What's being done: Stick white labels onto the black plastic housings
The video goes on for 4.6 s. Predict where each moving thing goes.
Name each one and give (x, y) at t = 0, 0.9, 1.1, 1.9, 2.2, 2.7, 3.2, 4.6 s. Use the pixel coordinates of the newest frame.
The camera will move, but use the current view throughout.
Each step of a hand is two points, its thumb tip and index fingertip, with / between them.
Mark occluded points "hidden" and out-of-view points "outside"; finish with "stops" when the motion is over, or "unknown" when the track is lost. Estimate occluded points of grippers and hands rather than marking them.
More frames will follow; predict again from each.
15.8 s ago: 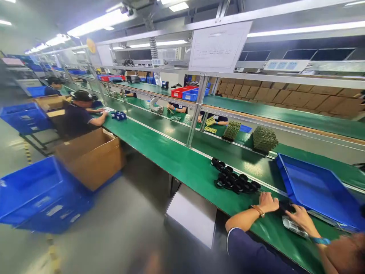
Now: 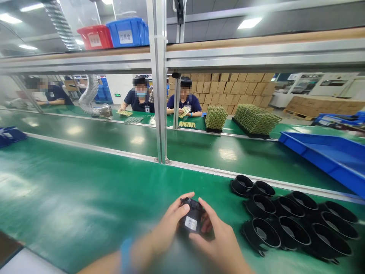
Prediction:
left hand: (189, 206)/(193, 196) (190, 207)/(196, 203) (192, 208)/(197, 206) (194, 209)/(197, 205) (189, 204)/(193, 197) (190, 203)/(193, 198) (192, 206)/(192, 197) (203, 234)/(193, 194)
right hand: (194, 232)/(199, 202) (204, 218)/(198, 207) (205, 212)/(198, 207) (207, 212)/(199, 209) (206, 216)/(199, 208) (203, 215)/(198, 201) (192, 234)/(196, 201) (200, 232)/(199, 201)

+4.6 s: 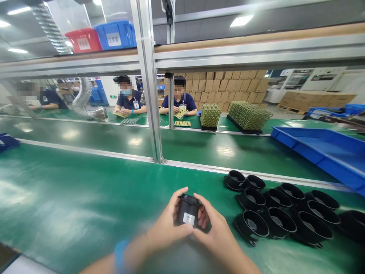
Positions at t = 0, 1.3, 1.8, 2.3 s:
black plastic housing with white label: (188, 212) hidden hidden (201, 192)
left hand: (194, 228)/(186, 191) outside unknown

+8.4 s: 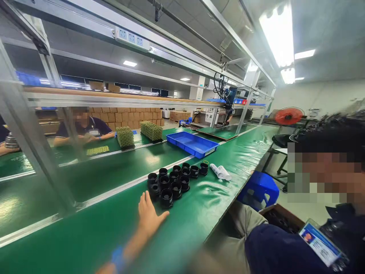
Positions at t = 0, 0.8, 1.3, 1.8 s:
left hand: (165, 209)/(146, 192) (163, 203)/(142, 188) (163, 202)/(144, 189) (164, 196)/(146, 183)
right hand: (190, 247)/(185, 235) (170, 224)/(171, 206) (168, 239)/(168, 225) (183, 235)/(175, 221)

